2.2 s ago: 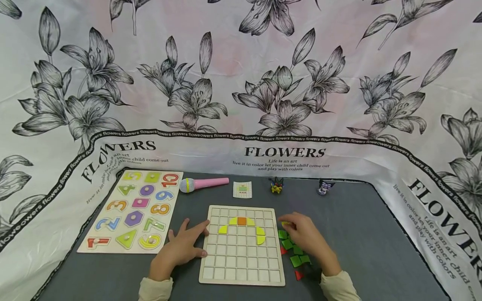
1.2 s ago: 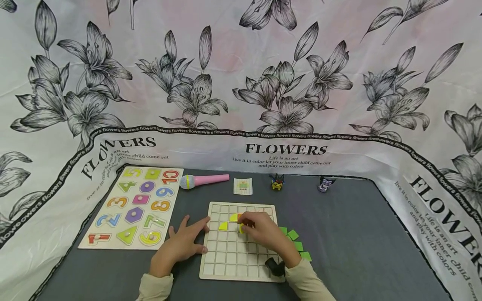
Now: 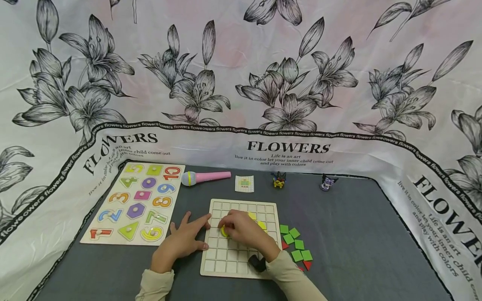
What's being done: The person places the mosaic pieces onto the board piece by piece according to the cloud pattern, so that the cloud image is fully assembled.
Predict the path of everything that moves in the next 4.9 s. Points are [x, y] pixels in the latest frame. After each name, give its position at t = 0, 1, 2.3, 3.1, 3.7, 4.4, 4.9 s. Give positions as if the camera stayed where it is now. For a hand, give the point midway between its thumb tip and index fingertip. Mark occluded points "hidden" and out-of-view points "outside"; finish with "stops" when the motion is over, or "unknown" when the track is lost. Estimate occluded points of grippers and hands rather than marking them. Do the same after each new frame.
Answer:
green square tile: [284, 229] [284, 229] [284, 229] [284, 222] [255, 217] [233, 222] [233, 223]
right hand: [226, 227] [228, 229] [283, 222] [288, 221] [260, 215] [239, 219] [238, 221]

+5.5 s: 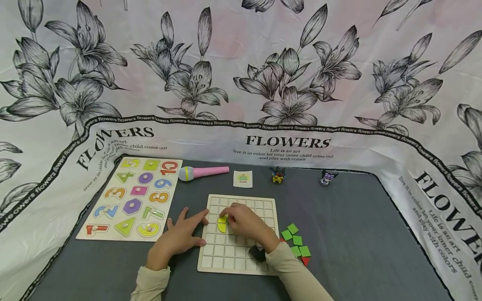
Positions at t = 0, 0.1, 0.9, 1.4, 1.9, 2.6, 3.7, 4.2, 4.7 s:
green square tile: [293, 228] [293, 228] [293, 228] [293, 228] [295, 229] [271, 222] [241, 220] stops
right hand: [227, 216] [228, 216] [268, 212] [295, 222] [299, 226] [275, 218] [246, 216] [248, 216] [278, 220]

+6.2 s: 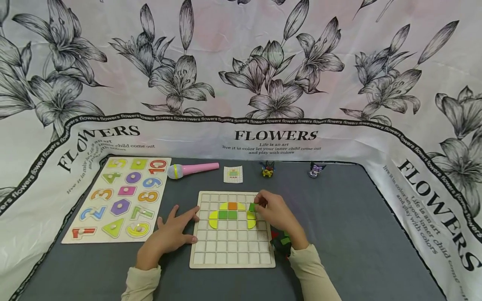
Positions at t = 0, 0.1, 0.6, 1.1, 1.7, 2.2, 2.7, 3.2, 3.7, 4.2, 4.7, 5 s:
green square tile: [253, 207] [250, 208] [240, 215] stops
green square tile: [289, 232] [289, 232] [289, 232] [289, 232] [289, 232] [289, 232] [289, 232] [288, 227] [251, 224] [242, 224] stops
right hand: [258, 205] [254, 205] [246, 212] [246, 212] [248, 206] [257, 210] [291, 227] [290, 225] [256, 219] [247, 221] [244, 224] [245, 224]

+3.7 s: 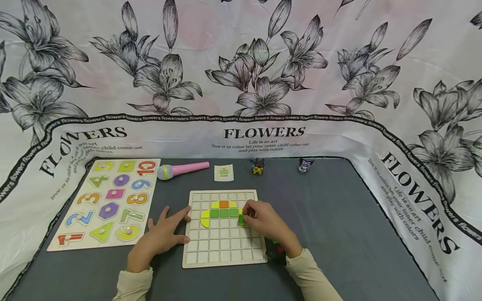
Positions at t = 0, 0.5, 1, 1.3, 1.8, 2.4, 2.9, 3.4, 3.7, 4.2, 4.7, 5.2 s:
green square tile: [242, 221] [233, 221] stops
green square tile: [286, 236] [286, 236] [286, 236] [286, 236] [286, 236] [286, 236] [285, 235] [281, 228] [273, 225] [256, 222] [238, 221] [226, 221]
right hand: [248, 216] [238, 218] [235, 221] [236, 222] [254, 215] [284, 229] [287, 235] [285, 225] [277, 222] [260, 218] [243, 216] [232, 217]

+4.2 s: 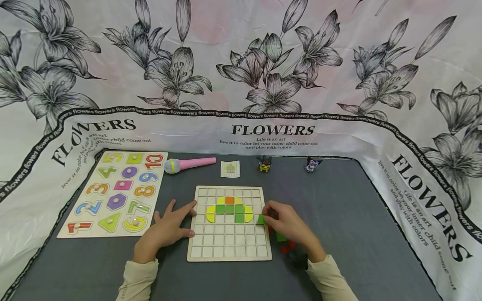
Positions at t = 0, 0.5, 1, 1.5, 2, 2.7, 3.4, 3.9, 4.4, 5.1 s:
green square tile: [262, 220] [244, 218] [232, 218] stops
green square tile: [281, 237] [281, 237] hidden hidden hidden hidden [281, 236] [281, 234] [271, 224] [240, 217]
right hand: [266, 216] [249, 214] [238, 213] [233, 215] [232, 216] [253, 216] [284, 233] [286, 231] [277, 222] [246, 213]

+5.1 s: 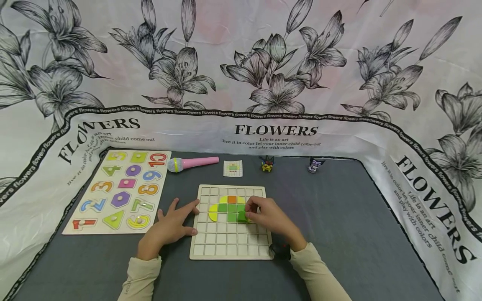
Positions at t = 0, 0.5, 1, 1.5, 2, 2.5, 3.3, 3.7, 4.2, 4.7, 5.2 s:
green square tile: [242, 217] [224, 213] [222, 216] stops
red triangle tile: hidden hidden hidden hidden [273, 227] [274, 227] [260, 220] [240, 222] [224, 226] stops
right hand: [249, 213] [231, 211] [228, 213] [239, 217] [276, 226] [275, 225] [263, 217] [245, 219] [229, 223] stops

